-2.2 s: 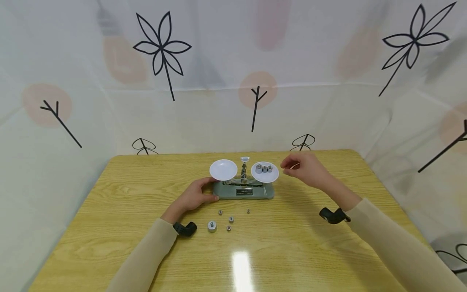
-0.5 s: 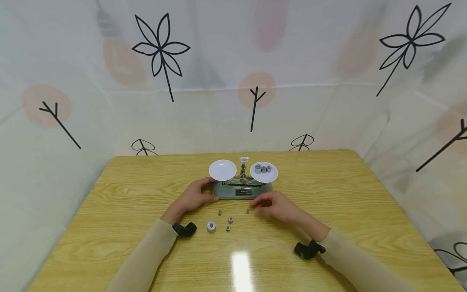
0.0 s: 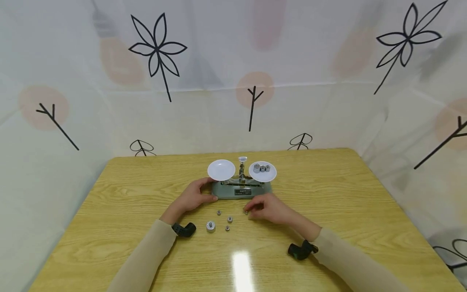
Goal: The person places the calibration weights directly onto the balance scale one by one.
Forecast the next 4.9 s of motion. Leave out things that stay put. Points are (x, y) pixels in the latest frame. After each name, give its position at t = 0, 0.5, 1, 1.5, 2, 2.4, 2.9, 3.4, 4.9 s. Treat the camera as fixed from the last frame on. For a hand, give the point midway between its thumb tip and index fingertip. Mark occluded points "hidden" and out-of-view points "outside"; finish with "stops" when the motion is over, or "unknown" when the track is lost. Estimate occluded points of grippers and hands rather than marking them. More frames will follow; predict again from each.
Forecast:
tiny silver calibration weight: (247, 213) (247, 215) (246, 216) (247, 215) (252, 209) (261, 202) (273, 191) (277, 182) (266, 174)
right hand: (253, 215) (252, 219) (253, 218) (254, 216) (259, 210) (268, 202) (280, 191) (284, 183) (273, 174)

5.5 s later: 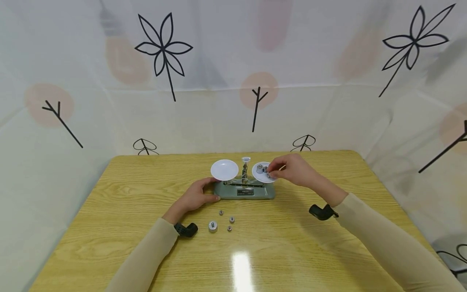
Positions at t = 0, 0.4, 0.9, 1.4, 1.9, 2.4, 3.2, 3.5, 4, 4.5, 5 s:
right hand: (277, 174) (283, 172) (290, 174) (286, 183) (281, 186) (275, 188) stops

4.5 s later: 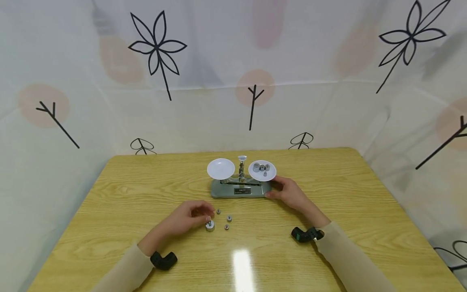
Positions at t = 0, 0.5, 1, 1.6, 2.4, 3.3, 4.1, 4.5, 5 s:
large silver calibration weight: (209, 225) (210, 225) (209, 227) (210, 227) (208, 224) (204, 200) (207, 177) (213, 169) (217, 167)
left hand: (219, 215) (218, 224) (218, 230) (218, 231) (215, 228) (211, 204) (214, 181) (220, 171) (224, 169)

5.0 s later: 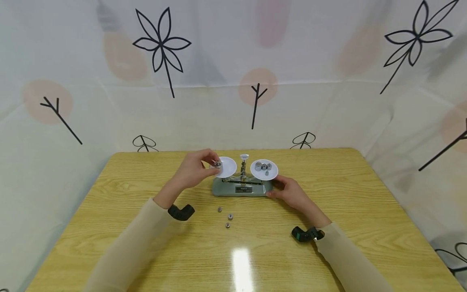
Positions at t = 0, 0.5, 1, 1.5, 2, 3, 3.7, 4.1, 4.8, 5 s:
left hand: (226, 167) (228, 168) (228, 168) (228, 168) (227, 167) (214, 182) (222, 200) (226, 207) (228, 213) (227, 213)

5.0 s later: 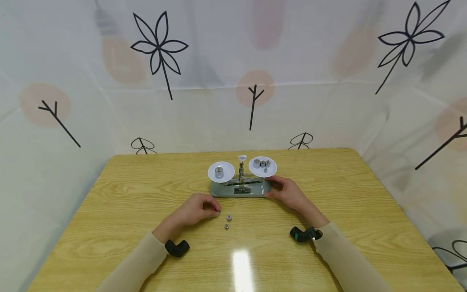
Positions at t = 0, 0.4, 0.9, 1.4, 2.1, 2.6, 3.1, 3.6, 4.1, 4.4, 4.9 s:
small silver calibration weight: (218, 213) (218, 213) (218, 211) (216, 206) (213, 192) (214, 181) (217, 176) stops
left hand: (226, 214) (226, 214) (225, 212) (224, 206) (221, 191) (222, 181) (224, 177) stops

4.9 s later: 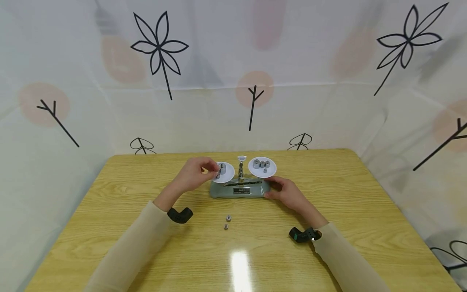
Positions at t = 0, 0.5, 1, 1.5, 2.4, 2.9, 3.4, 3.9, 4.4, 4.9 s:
left hand: (224, 174) (222, 174) (217, 180) (218, 193) (235, 214) (236, 219) stops

